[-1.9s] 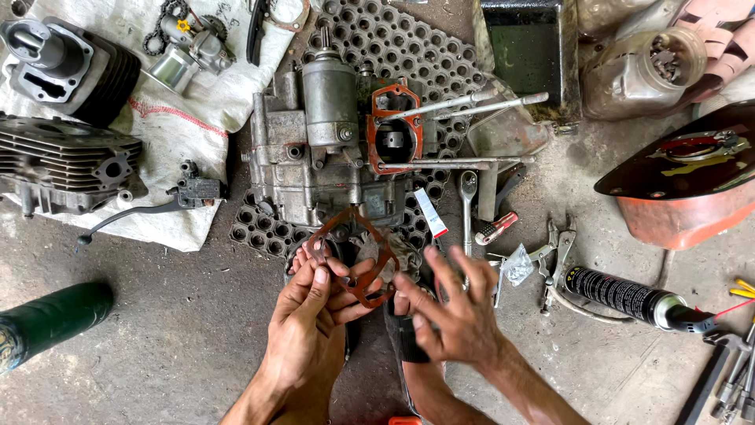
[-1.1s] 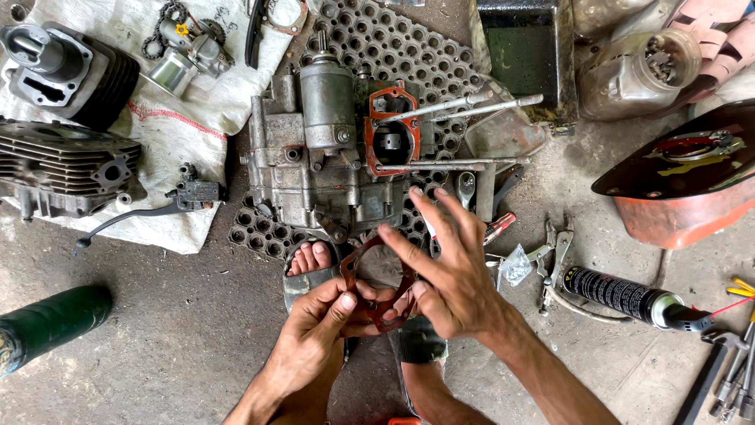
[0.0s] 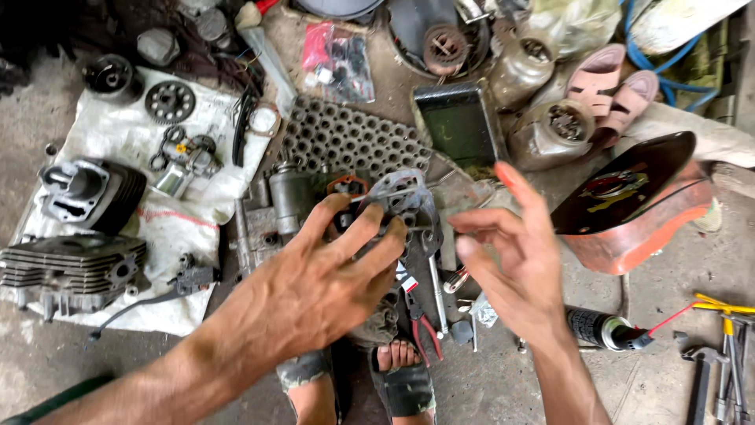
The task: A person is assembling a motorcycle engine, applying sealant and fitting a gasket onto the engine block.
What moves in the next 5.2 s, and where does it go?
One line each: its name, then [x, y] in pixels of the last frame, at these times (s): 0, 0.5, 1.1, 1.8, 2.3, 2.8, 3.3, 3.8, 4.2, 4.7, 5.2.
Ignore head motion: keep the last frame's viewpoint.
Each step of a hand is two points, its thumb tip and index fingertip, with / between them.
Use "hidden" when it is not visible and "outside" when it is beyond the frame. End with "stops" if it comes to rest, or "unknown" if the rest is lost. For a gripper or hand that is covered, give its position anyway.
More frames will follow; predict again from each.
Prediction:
cylinder base gasket: [403, 213] [421, 202] [415, 200] [413, 199] [412, 195] [412, 195] [407, 193] [406, 191] [404, 194] [402, 197] [388, 201]
left hand: [378, 269]/[385, 250] [373, 242]/[412, 243] [363, 236]/[406, 227] [352, 220]/[406, 222] [400, 252]/[415, 195] [385, 226]/[380, 190] [387, 214]/[379, 218] [376, 212]/[369, 217] [372, 201]/[369, 218] [377, 231]/[378, 244] [371, 239]/[371, 254]
right hand: [469, 242]/[513, 172] [438, 214]/[490, 149] [439, 196]/[490, 139] [435, 198]/[485, 141] [446, 221]/[472, 175] [442, 230]/[475, 182] [402, 246]/[444, 189] [401, 256]/[433, 200] [431, 202]/[463, 154] [440, 221]/[459, 172] [418, 230]/[429, 187]

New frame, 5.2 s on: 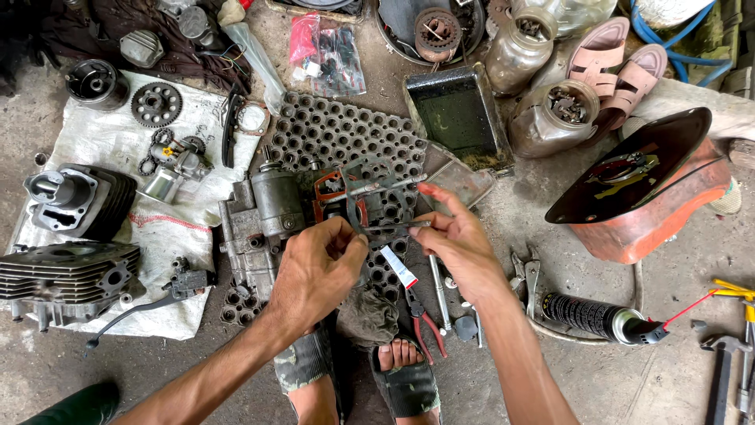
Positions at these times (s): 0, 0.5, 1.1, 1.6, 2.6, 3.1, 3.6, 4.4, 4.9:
cylinder base gasket: [376, 201] [350, 204] [353, 206] [350, 204] [346, 204] [344, 206] [343, 205] [346, 208] [347, 211]
left hand: [359, 242]/[361, 258] [342, 245]/[341, 257] [340, 250]/[331, 226] [329, 232]/[335, 247] [324, 252]/[324, 248] [330, 251]/[324, 238] [319, 224]/[320, 196] [316, 210]/[337, 158] [317, 208]/[348, 163]
right hand: [411, 229]/[422, 182] [383, 234]/[393, 199] [372, 234]/[387, 200] [378, 218]/[384, 200] [369, 209]/[384, 180] [366, 209]/[377, 180] [359, 210]/[369, 168] [363, 205]/[374, 156] [367, 206]/[365, 152]

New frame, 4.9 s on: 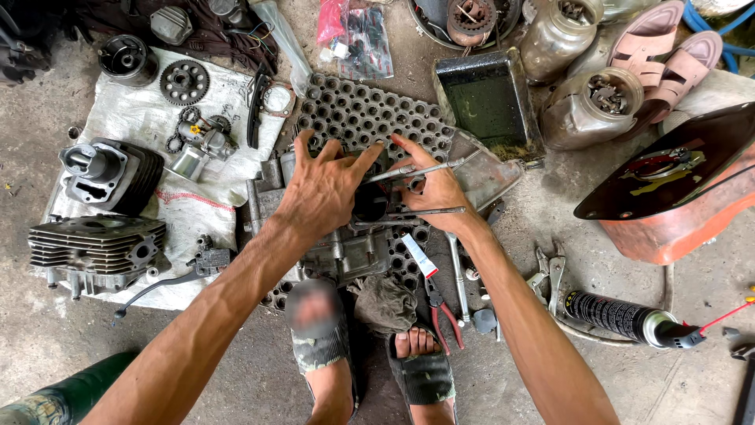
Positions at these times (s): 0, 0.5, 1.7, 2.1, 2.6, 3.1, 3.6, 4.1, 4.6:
left hand: [341, 191]/[376, 145] [359, 199]/[396, 149] [366, 194]/[400, 140] [366, 194]/[400, 144] [371, 183]/[405, 135] [398, 167]/[394, 165] [391, 173]/[388, 174] [376, 160]/[384, 132] [353, 209]/[362, 207]
right hand: [392, 191]/[392, 135] [395, 186]/[390, 135] [391, 187]/[403, 159] [392, 188]/[403, 163] [394, 181]/[405, 155] [392, 188]/[402, 156] [388, 189]/[400, 153] [393, 184]/[401, 153] [398, 231]/[406, 181]

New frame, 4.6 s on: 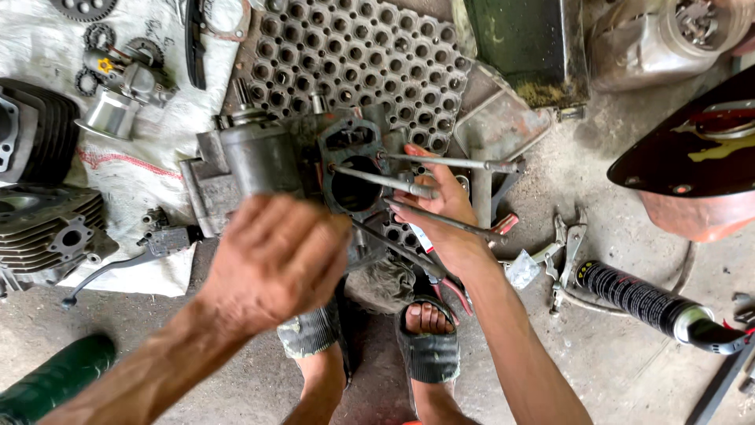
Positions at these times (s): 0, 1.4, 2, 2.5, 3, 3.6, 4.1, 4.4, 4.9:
cylinder base gasket: [353, 165] [350, 162] [347, 180] [348, 175] [345, 179] [331, 184] [339, 182] stops
left hand: [331, 224]/[343, 222] [339, 263]/[334, 236] [306, 122]/[294, 59] [331, 166]/[314, 87] [303, 107]/[305, 48] [294, 69]/[282, 47] [324, 109]/[299, 74] [324, 105]/[303, 67] [320, 94]/[303, 63]
right hand: [394, 220]/[406, 151] [379, 248]/[361, 227] [395, 258]/[375, 225] [469, 165]/[474, 130] [400, 101]/[362, 67] [391, 122]/[337, 131] [422, 127]/[358, 125] [433, 132]/[366, 126] [427, 161]/[390, 145]

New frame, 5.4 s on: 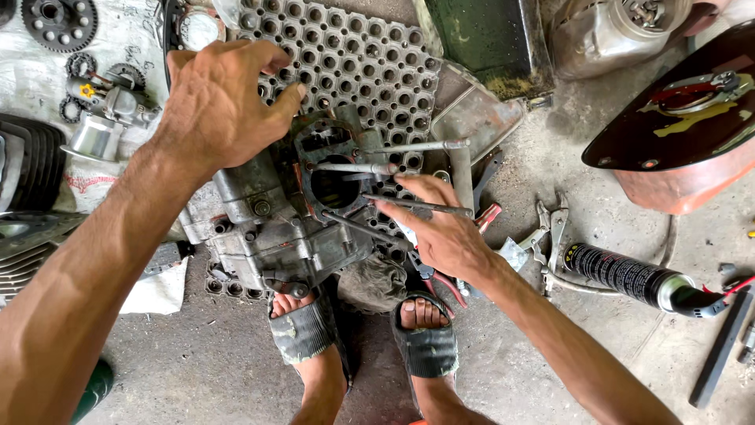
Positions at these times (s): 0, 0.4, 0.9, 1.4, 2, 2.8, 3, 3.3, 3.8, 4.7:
white sealant tube: [408, 233] [408, 233] [408, 233] [408, 233] [408, 233] [402, 217] [411, 237] [381, 309] [371, 308] [352, 306]
left hand: [299, 91]/[281, 67] [294, 87]/[277, 63] [299, 83]/[283, 61] [299, 77]/[281, 54] [298, 74]/[280, 64] [290, 221]/[294, 212] [353, 315]/[368, 311] [401, 320]/[400, 312] [375, 322]/[370, 312] [361, 322]/[353, 319]
right hand: [425, 223]/[377, 203] [390, 248]/[364, 218] [369, 250]/[363, 204] [354, 262]/[332, 217] [326, 272]/[314, 210] [404, 230]/[408, 191] [403, 255]/[439, 196] [394, 328]/[430, 249] [384, 346]/[375, 281] [366, 281]/[357, 194]

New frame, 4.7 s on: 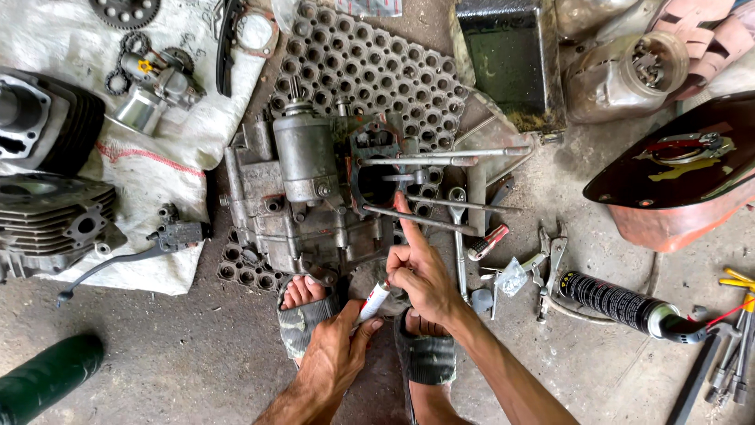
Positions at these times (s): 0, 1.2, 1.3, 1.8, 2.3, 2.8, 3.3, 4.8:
white sealant tube: [373, 303] [353, 315] [352, 315] [364, 311] [370, 307] [408, 174] [404, 176] [400, 179]
left hand: [375, 322]/[366, 319] [360, 331]/[354, 335] [359, 331]/[356, 329] [367, 329]/[365, 327] [373, 326]/[369, 323] [400, 199]/[387, 179] [394, 193]/[380, 187] [389, 194]/[371, 190]
right hand: [394, 278]/[394, 197] [377, 272]/[358, 219] [400, 287]/[390, 242] [467, 187]/[453, 135] [451, 206]/[468, 144] [469, 207]/[464, 133] [455, 211]/[454, 146] [448, 198]/[407, 178]

